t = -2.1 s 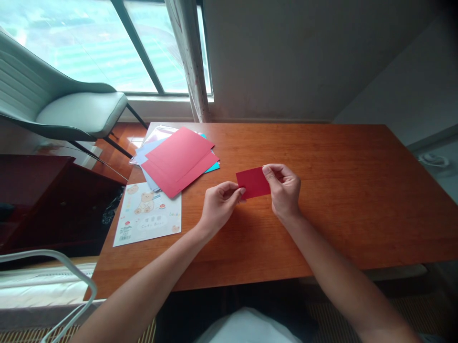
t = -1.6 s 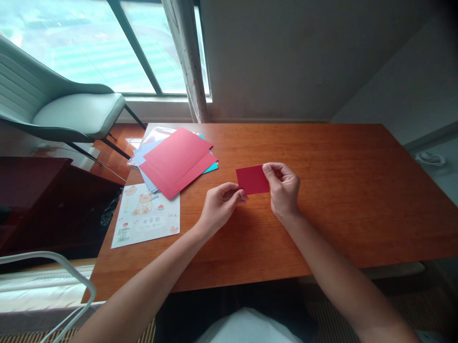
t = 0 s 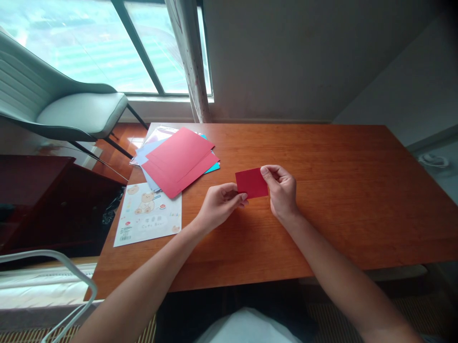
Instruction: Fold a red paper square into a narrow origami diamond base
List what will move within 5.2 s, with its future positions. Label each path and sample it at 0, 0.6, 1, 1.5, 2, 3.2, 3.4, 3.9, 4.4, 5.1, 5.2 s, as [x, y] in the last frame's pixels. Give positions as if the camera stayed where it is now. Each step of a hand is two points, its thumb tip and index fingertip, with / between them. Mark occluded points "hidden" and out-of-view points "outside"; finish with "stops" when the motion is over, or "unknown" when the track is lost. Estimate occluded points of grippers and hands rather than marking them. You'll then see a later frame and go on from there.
red origami paper square: [251, 183] [244, 173] [241, 176] [240, 176] [236, 174] [236, 181] [237, 175] [240, 170] [238, 170] [242, 172] [241, 172]
left hand: [251, 196]/[249, 195] [239, 187]/[230, 165] [241, 190]/[234, 168] [236, 187]/[236, 170] [233, 178]/[226, 195] [236, 179]/[237, 188] [240, 183]/[235, 174] [240, 187]/[218, 156] [226, 179]/[229, 179] [232, 179]/[233, 178] [229, 177]/[231, 177]
right hand: [263, 168]/[262, 170] [251, 175]/[249, 177] [252, 175]/[247, 184] [258, 170]/[249, 176] [249, 177]/[251, 175] [248, 183]/[244, 178] [251, 177]/[251, 176] [253, 175]/[253, 174] [254, 175]/[255, 175] [257, 171]/[261, 168] [256, 172]/[260, 167]

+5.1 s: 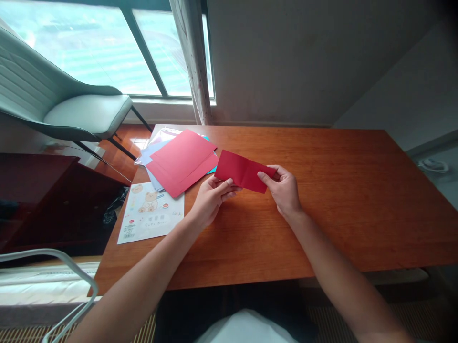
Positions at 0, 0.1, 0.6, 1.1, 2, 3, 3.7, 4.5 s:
red origami paper square: [244, 172] [244, 172] [240, 170] [236, 169] [251, 197] [252, 181] [241, 182] [250, 188]
left hand: [235, 180]/[235, 178] [232, 177]/[233, 178] [229, 176]/[228, 178] [225, 174]/[225, 175] [240, 189]/[241, 183] [230, 180]/[225, 182] [229, 184]/[226, 183] [238, 205]/[245, 201]
right hand: [258, 172]/[263, 170] [258, 173]/[262, 169] [265, 174]/[258, 169] [260, 183]/[250, 178] [261, 174]/[266, 158] [276, 171]/[276, 173] [262, 191]/[254, 192] [267, 207]/[256, 202]

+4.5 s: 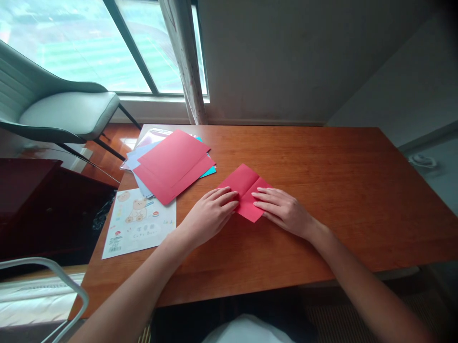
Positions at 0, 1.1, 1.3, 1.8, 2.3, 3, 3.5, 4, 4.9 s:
red origami paper square: [245, 191] [248, 191] [247, 190] [255, 202] [250, 201] [261, 205] [248, 199] [243, 212] [232, 188]
left hand: [233, 210]/[241, 205] [255, 223]/[254, 200] [256, 224]/[254, 197] [258, 226]/[253, 197] [243, 215]/[248, 204] [245, 220]/[264, 208] [244, 202]/[234, 177] [247, 202]/[240, 205] [225, 180]/[223, 183]
right hand: [264, 212]/[252, 207] [261, 191]/[259, 188] [256, 184]/[252, 178] [251, 189]/[251, 190] [253, 189]/[251, 183] [256, 184]/[262, 202] [255, 194]/[256, 194] [250, 201]/[256, 204] [268, 175]/[262, 163]

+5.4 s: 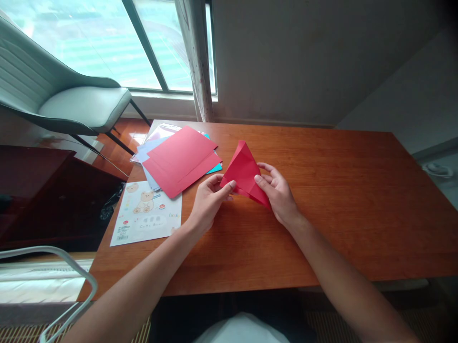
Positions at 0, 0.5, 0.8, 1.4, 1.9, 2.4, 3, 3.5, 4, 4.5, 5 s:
red origami paper square: [244, 174] [242, 179] [240, 174] [238, 178] [236, 183] [242, 189] [244, 183] [242, 191] stops
left hand: [238, 182]/[234, 180] [227, 175]/[226, 173] [222, 172]/[221, 170] [193, 160]/[232, 168] [229, 180]/[229, 172] [246, 198]/[237, 167] [238, 185]/[237, 180] [237, 180]/[236, 184] stops
right hand: [255, 176]/[257, 165] [279, 169]/[250, 181] [262, 183]/[260, 179] [267, 183]/[257, 175] [262, 193]/[252, 178] [246, 201]/[241, 191] [248, 186]/[245, 177] [246, 187]/[248, 180] stops

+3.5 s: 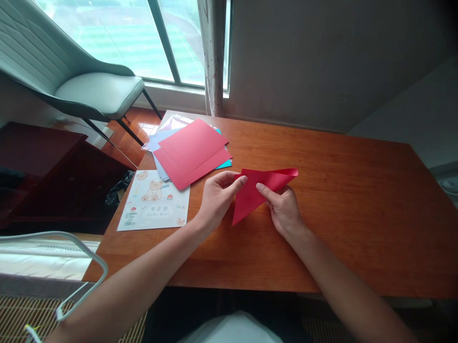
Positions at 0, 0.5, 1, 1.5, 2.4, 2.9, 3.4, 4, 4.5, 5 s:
red origami paper square: [253, 189] [254, 190] [253, 190] [253, 190] [253, 189] [255, 189] [254, 192] [254, 202] stops
left hand: [250, 177]/[247, 181] [251, 179]/[248, 180] [249, 177]/[249, 179] [249, 176]/[249, 178] [245, 175]/[243, 177] [246, 177]/[244, 177] [247, 179]/[246, 181] [254, 185]/[250, 188] stops
right hand: [257, 184]/[259, 178] [258, 185]/[261, 180] [257, 185]/[260, 179] [257, 184]/[260, 179] [288, 169]/[288, 170] [272, 178]/[271, 176] [280, 181]/[283, 172] [276, 191]/[277, 193] stops

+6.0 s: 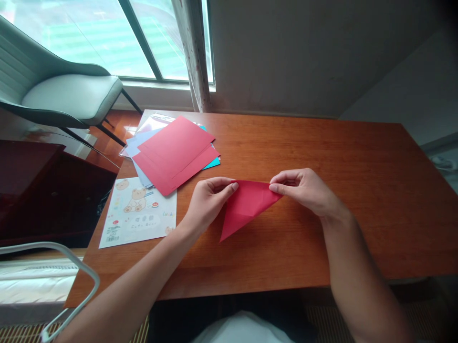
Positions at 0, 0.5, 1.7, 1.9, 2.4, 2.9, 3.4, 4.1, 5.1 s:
left hand: [243, 185]/[240, 188] [243, 185]/[240, 186] [231, 187]/[232, 188] [233, 188]/[232, 181] [234, 187]/[234, 181] [233, 187]/[234, 184] [233, 187]/[234, 185] [233, 187]/[234, 184] [239, 193]/[252, 190]

